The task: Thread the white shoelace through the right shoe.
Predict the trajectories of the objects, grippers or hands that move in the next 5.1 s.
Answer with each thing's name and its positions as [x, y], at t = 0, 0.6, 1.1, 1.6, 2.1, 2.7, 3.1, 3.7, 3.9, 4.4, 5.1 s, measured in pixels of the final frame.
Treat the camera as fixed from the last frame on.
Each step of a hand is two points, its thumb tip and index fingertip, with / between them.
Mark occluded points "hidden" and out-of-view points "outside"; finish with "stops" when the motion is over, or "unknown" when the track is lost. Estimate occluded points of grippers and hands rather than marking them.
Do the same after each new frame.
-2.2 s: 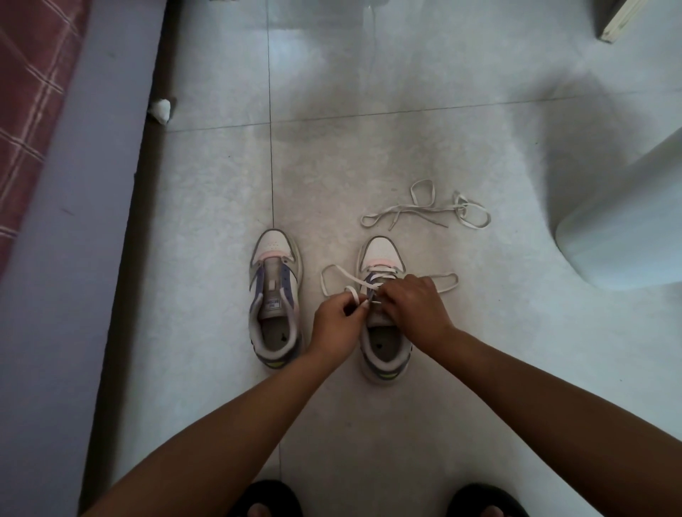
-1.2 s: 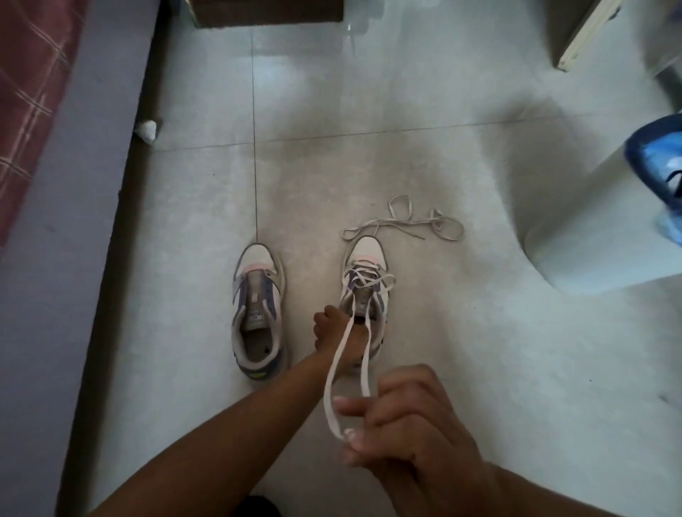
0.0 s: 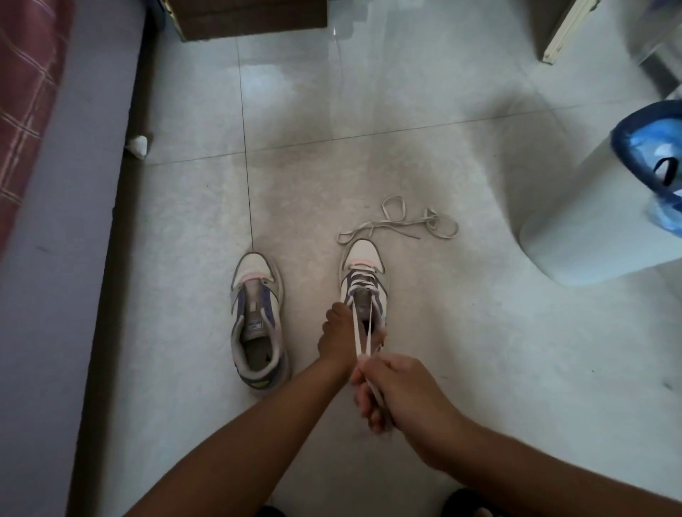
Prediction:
white and blue sneaker: [362, 307] [361, 309] [361, 329] [364, 329] [363, 330] [362, 330] [363, 330] [362, 335] [360, 335] [368, 331] [353, 329]
white shoelace: [363, 336] [365, 347] [378, 355] [382, 355] [382, 356] [380, 355] [380, 353] [371, 344] [372, 348] [373, 355] [364, 364]
left hand: [359, 317]/[340, 309] [379, 324]/[342, 314] [353, 310]/[351, 308] [361, 315]/[361, 319] [360, 309]/[354, 307] [347, 310]/[348, 302] [347, 322]/[348, 321] [348, 332]/[346, 328] [347, 343]/[338, 330] [349, 356]/[336, 354] [351, 341]/[356, 365]
right hand: [362, 352]/[352, 382] [361, 405]/[375, 444] [367, 321]/[371, 313] [367, 321]/[375, 314] [366, 321]/[377, 315] [366, 321]/[374, 314] [369, 322]/[375, 314] [369, 331]/[378, 317] [368, 358]/[390, 335] [407, 415]/[404, 389] [371, 391]/[364, 397]

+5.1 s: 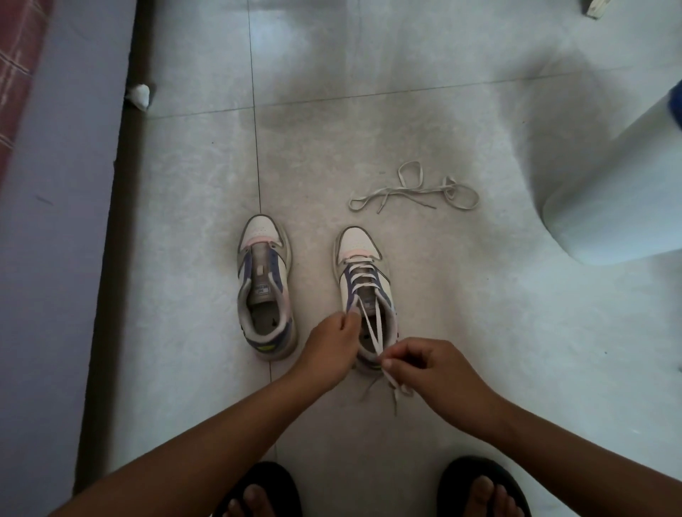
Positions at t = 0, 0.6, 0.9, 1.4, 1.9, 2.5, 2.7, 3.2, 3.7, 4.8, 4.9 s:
white shoelace: [375, 333] [379, 342] [377, 346] [379, 343] [382, 339] [375, 304] [375, 292] [378, 283] [369, 291] stops
left hand: [361, 310]/[366, 334] [380, 365]/[396, 379] [357, 354]/[366, 374] [360, 328]/[360, 331] [361, 338]/[358, 359] [295, 252]/[296, 273] [266, 216]/[267, 242] [139, 112]/[156, 128] [326, 279]/[329, 281] [344, 299]/[343, 289] [343, 300]/[344, 290]
right hand: [381, 361]/[374, 365] [377, 331]/[372, 340] [376, 327]/[367, 339] [383, 330]/[373, 342] [378, 339]/[366, 343] [461, 323]/[460, 330] [519, 259]/[516, 282] [609, 171]/[609, 165] [402, 295]/[402, 292] [386, 304]/[390, 303] [386, 303]/[389, 302]

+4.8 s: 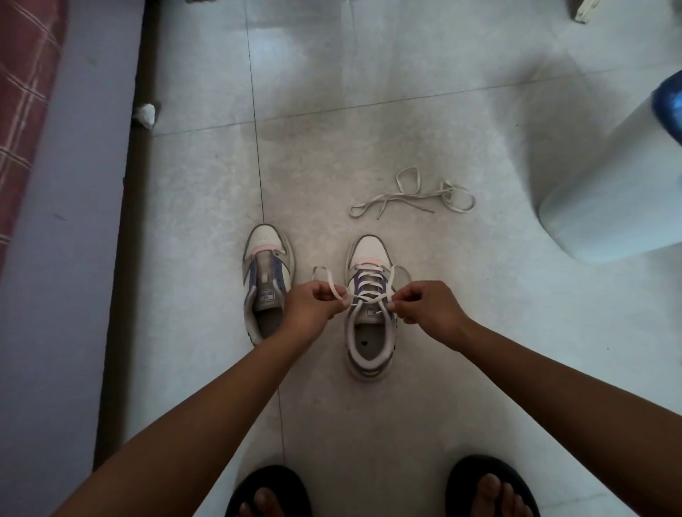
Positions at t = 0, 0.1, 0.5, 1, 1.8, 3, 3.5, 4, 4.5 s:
white and blue sneaker: [370, 306] [370, 306] [370, 306] [369, 307] [375, 307] [353, 281] [351, 281] [355, 281] [364, 284]
white shoelace: [369, 294] [368, 293] [368, 292] [367, 288] [370, 289] [354, 315] [363, 311] [358, 298] [370, 315]
left hand: [347, 303]/[346, 294] [346, 305]/[346, 294] [355, 304]/[354, 295] [359, 317]/[358, 306] [359, 309]/[344, 300] [331, 297]/[335, 309] [380, 347]/[385, 375] [351, 313]/[337, 297] [351, 309]/[337, 296]
right hand: [387, 307]/[391, 305] [388, 306]/[390, 305] [385, 302]/[385, 302] [389, 326]/[382, 306] [374, 310]/[374, 306] [364, 418]/[358, 421] [376, 296]/[358, 312] [359, 320]/[364, 348] [370, 370]/[383, 385]

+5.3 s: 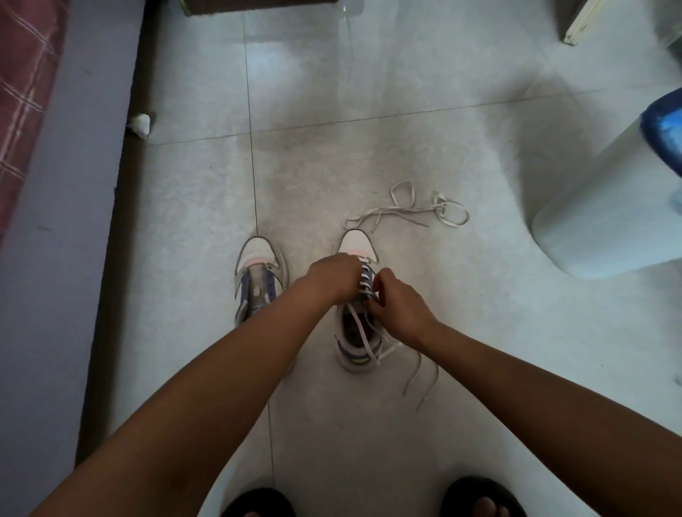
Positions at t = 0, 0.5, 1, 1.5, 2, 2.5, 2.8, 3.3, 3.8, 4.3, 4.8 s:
white and blue sneaker: [359, 300] [359, 299] [359, 299] [354, 299] [349, 310] [348, 307] [349, 308] [352, 305] [352, 308] [357, 311] [358, 317]
white shoelace: [368, 336] [368, 338] [368, 335] [363, 323] [361, 323] [354, 316] [363, 326] [362, 338] [364, 343] [366, 347] [368, 348]
left hand: [355, 284]/[353, 283] [358, 287]/[351, 287] [347, 290]/[343, 291] [336, 304]/[338, 299] [337, 313]/[336, 300] [329, 300]/[324, 290] [332, 302]/[324, 291] [341, 327]/[326, 320] [345, 329]/[335, 329] [361, 336]/[333, 310] [389, 329]/[341, 295]
right hand: [366, 298]/[374, 289] [364, 299]/[374, 290] [364, 302]/[373, 291] [355, 312]/[376, 302] [372, 338]/[380, 327] [370, 333]/[367, 313] [367, 336]/[372, 331] [366, 359]/[367, 374] [369, 364]/[370, 392] [367, 371]/[365, 397] [369, 379]/[369, 402]

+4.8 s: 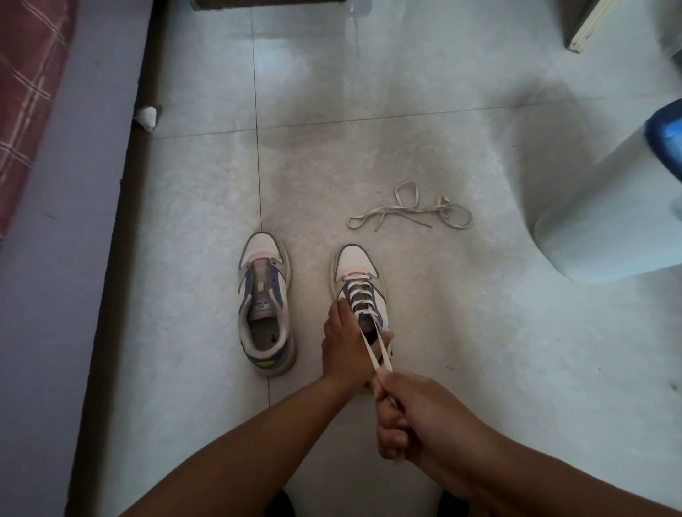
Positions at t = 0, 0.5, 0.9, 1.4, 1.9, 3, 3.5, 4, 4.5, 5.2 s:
white and blue sneaker: [361, 313] [365, 319] [366, 320] [365, 323] [364, 323] [361, 322] [360, 322] [365, 329] [363, 332] [359, 327]
white shoelace: [373, 343] [386, 349] [387, 349] [386, 352] [387, 352] [383, 352] [384, 352] [384, 357] [382, 356] [385, 348]
left hand: [391, 327]/[344, 293] [353, 283]/[348, 278] [357, 278]/[359, 274] [356, 293]/[351, 289] [354, 292]/[356, 282] [359, 300]/[356, 293] [357, 302]/[353, 296] [356, 305]/[352, 305] [343, 309]/[340, 319] [354, 301]/[344, 322]
right hand: [373, 374]/[373, 397] [377, 287]/[377, 285] [371, 289]/[368, 277] [372, 294]/[375, 289] [369, 298]/[366, 285] [365, 310]/[367, 305] [371, 311]/[372, 304] [363, 311]/[372, 315] [373, 309]/[377, 323] [357, 308]/[370, 312]

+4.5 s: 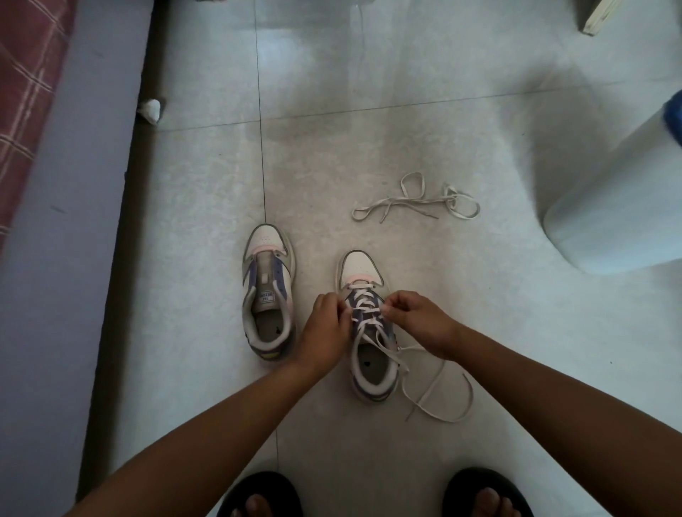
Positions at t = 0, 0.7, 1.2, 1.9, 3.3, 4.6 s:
white shoelace: [387, 349] [391, 340] [384, 325] [387, 343] stops
left hand: [348, 301]/[345, 311] [359, 293]/[348, 314] [351, 289]/[348, 299] [369, 318]/[357, 318] [361, 307]/[368, 293] [352, 304]/[349, 317]
right hand: [378, 301]/[382, 315] [362, 300]/[375, 304] [385, 292]/[387, 299] [367, 311]/[375, 303] [378, 319]/[380, 312] [382, 303]/[384, 311]

